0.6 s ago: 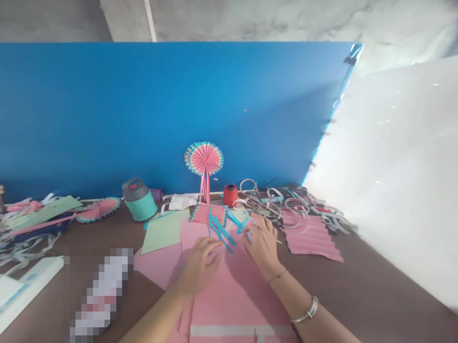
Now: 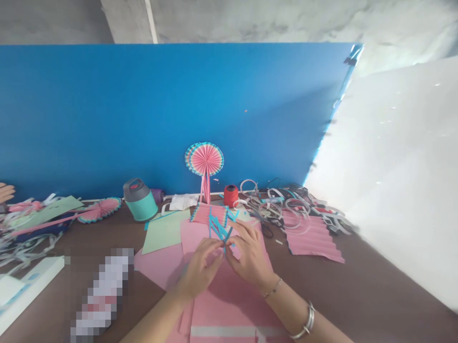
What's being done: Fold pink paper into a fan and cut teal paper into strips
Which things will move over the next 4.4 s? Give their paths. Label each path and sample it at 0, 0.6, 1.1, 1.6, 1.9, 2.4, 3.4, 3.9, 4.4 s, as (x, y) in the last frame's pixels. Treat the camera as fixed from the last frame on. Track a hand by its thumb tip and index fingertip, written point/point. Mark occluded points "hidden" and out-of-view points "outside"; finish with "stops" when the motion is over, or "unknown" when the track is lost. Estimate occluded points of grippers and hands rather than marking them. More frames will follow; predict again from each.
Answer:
teal paper strip: (228, 236) (222, 242) (236, 270) (242, 282) (223, 255) (217, 251) (217, 254) stops
bunch of teal paper strips: (221, 229) (223, 230) (227, 228) (231, 223) stops
left hand: (223, 253)/(228, 245) (214, 244)/(215, 247) (216, 255)/(215, 260) (220, 268)/(220, 271) (214, 254)/(213, 260) (201, 250)/(197, 258) (195, 253)/(194, 258) stops
right hand: (231, 245)/(228, 248) (231, 246)/(232, 253) (234, 239)/(225, 232) (240, 233)/(233, 230) (233, 257)/(232, 262) (240, 248)/(244, 255) (238, 248)/(246, 256) stops

